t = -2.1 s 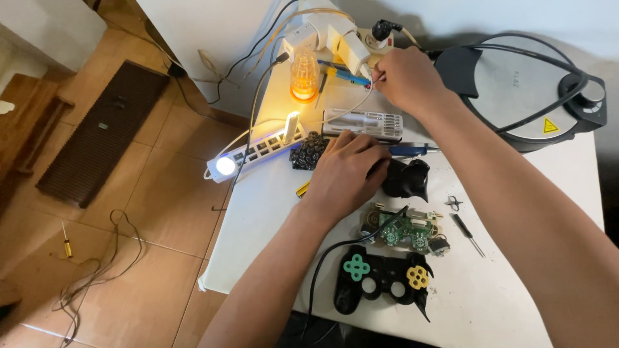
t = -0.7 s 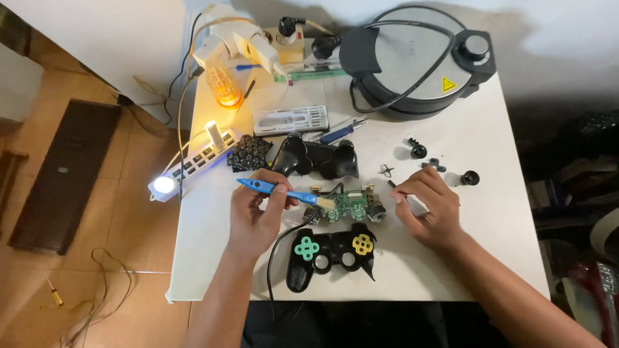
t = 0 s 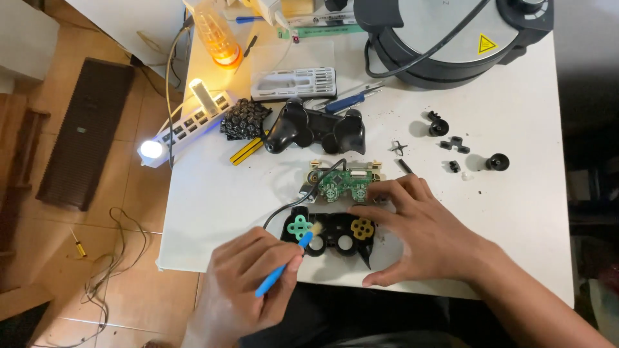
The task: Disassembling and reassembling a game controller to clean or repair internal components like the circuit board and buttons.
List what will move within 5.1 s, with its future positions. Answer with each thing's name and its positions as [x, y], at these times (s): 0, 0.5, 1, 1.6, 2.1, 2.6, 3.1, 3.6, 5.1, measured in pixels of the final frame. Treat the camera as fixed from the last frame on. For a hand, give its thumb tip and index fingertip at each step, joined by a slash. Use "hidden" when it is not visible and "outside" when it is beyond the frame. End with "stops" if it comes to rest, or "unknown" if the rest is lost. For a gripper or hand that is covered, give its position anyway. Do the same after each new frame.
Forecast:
blue-handled cleaning brush: [287, 261] [284, 255] [318, 256] [321, 245] [362, 248] [346, 238] [328, 218] [298, 222] [313, 225]
left hand: [295, 256]/[296, 256] [295, 249]/[301, 251] [324, 251]/[325, 254] [323, 236]/[326, 245] [377, 245]/[365, 251] [356, 229]/[349, 243] [339, 216]/[338, 217] [300, 220]/[309, 220] [319, 230]/[327, 223]
right hand: [364, 288]/[348, 210] [363, 281]/[353, 212] [362, 280]/[354, 213] [363, 279]/[354, 212] [363, 274]/[354, 212] [363, 279]/[353, 210] [367, 273]/[362, 208] [366, 237]/[360, 228] [364, 242]/[361, 221]

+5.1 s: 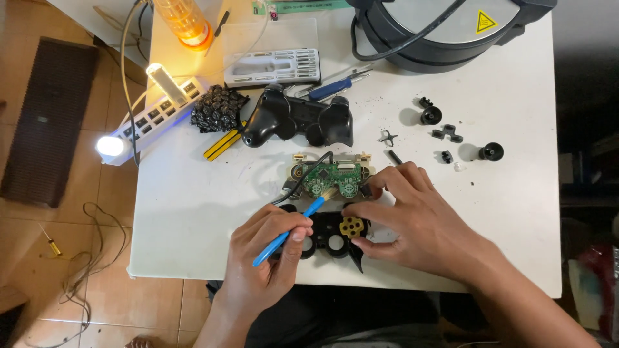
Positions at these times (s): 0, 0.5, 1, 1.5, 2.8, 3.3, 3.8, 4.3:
blue-handled cleaning brush: [295, 227] [294, 227] [310, 228] [339, 237] [299, 228] [274, 226] [284, 231] [281, 232]
left hand: [302, 233]/[311, 224] [303, 231]/[310, 224] [318, 235]/[325, 220] [353, 247]/[354, 242] [317, 236]/[317, 230] [273, 228]/[288, 225] [283, 232]/[299, 225] [283, 233]/[298, 227]
right hand: [352, 239]/[348, 217] [350, 242]/[354, 225] [353, 273]/[347, 264] [356, 268]/[349, 260] [350, 258]/[349, 232] [368, 238]/[361, 221] [351, 229]/[354, 223] [350, 216]/[359, 215]

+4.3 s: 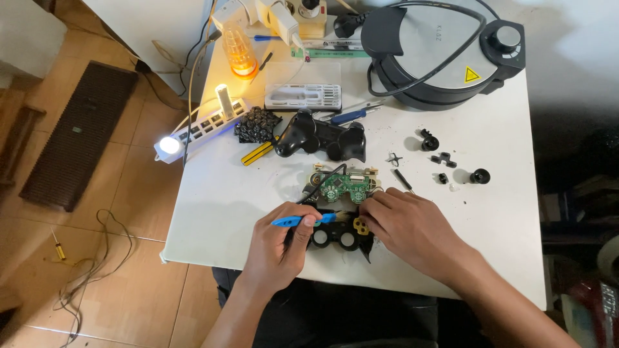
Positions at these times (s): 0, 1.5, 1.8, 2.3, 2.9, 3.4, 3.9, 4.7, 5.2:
blue-handled cleaning brush: [308, 219] [266, 240] [265, 232] [297, 233] [301, 226] [294, 226] stops
left hand: [310, 218]/[321, 219] [279, 234]/[278, 241] [275, 227]/[280, 229] [308, 229]/[312, 226] [307, 225]/[316, 224] [294, 223]/[306, 224] stops
right hand: [362, 217]/[369, 219] [350, 273]/[329, 208] [352, 276]/[329, 207] [354, 274]/[331, 203] [364, 280]/[337, 204] [377, 243]/[365, 208] [385, 218]/[393, 218] [373, 229]/[404, 235] [372, 234]/[397, 233]

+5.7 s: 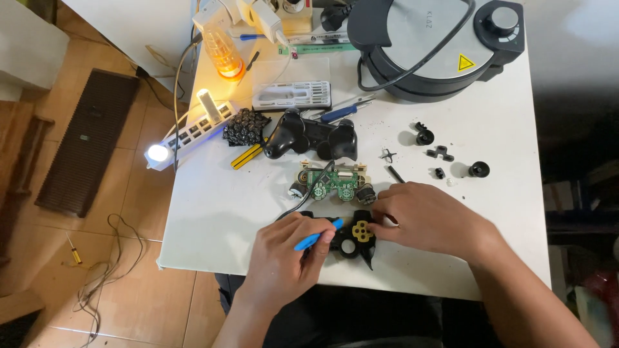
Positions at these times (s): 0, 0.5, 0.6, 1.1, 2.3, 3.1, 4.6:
blue-handled cleaning brush: [321, 233] [298, 176] [312, 135] [317, 118] [322, 121] stops
dark gray rubber button pad: [440, 154] hidden hidden hidden hidden [438, 152] [378, 151]
black thumbstick cap: [425, 137] [425, 137] hidden hidden [406, 148] [393, 144] [393, 144]
left hand: [330, 236]/[333, 233] [300, 174]/[316, 173] [315, 134]/[328, 135] [314, 116]/[318, 110] [313, 116]/[316, 111] [309, 118]/[316, 110] [369, 162]/[373, 140]
right hand: [369, 226]/[392, 232] [402, 178]/[397, 177] [414, 159]/[404, 143] [408, 146]/[395, 136] [410, 145]/[408, 144] [436, 159]/[438, 155] [388, 167]/[390, 149]

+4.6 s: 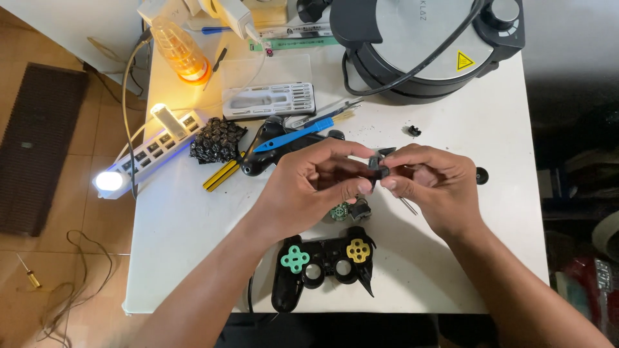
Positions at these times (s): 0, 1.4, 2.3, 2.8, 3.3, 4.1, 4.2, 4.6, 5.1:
dark gray rubber button pad: [375, 169] [353, 192] [293, 155] [310, 164] [305, 172] [321, 192] [332, 232] [330, 239] [327, 248]
black thumbstick cap: [386, 152] [386, 152] [386, 152] [384, 155] [396, 160] stops
left hand: [369, 187]/[370, 158] [346, 196]/[352, 191] [277, 147]/[281, 138] [290, 160]/[295, 152] [293, 169]/[291, 161] [313, 196]/[318, 187] [330, 230]/[335, 225] [332, 253]/[330, 254] [326, 251]/[326, 255]
right hand: [386, 184]/[387, 164] [363, 199]/[362, 189] [431, 151]/[421, 137] [390, 173]/[379, 173] [452, 146]/[443, 145] [424, 183]/[423, 178] [425, 176]/[427, 175] [421, 165]/[420, 166] [415, 171]/[415, 171]

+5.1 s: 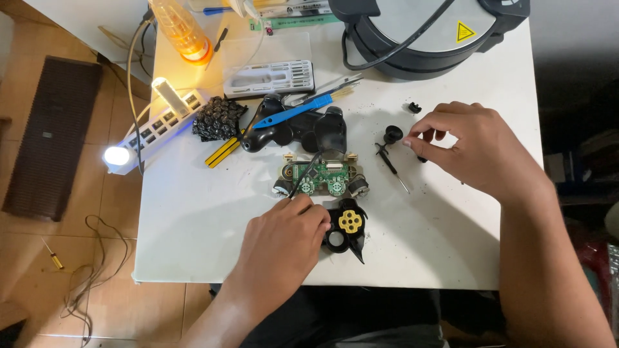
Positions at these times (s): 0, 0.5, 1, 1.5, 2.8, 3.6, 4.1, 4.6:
black controller front shell with green and yellow pads: [322, 227] [319, 231] [317, 229] [321, 235] [338, 231] [344, 231] [342, 231] [339, 232]
dark gray rubber button pad: [321, 218] [319, 227] [317, 226] [320, 234] [338, 230] [344, 230] [342, 230] [339, 232]
left hand: [323, 223]/[323, 228] [297, 215]/[301, 218] [304, 260]/[294, 241] [297, 260]/[297, 258] [310, 262]/[311, 267] [318, 266]/[316, 268] [316, 268]/[314, 271] [315, 270]/[314, 271]
right hand: [411, 144]/[412, 145] [349, 218]/[348, 215] [330, 261]/[323, 225] [339, 256]/[333, 230] [373, 237]/[373, 191] [355, 226]/[352, 217] [355, 227]/[351, 216] [350, 228]/[350, 218]

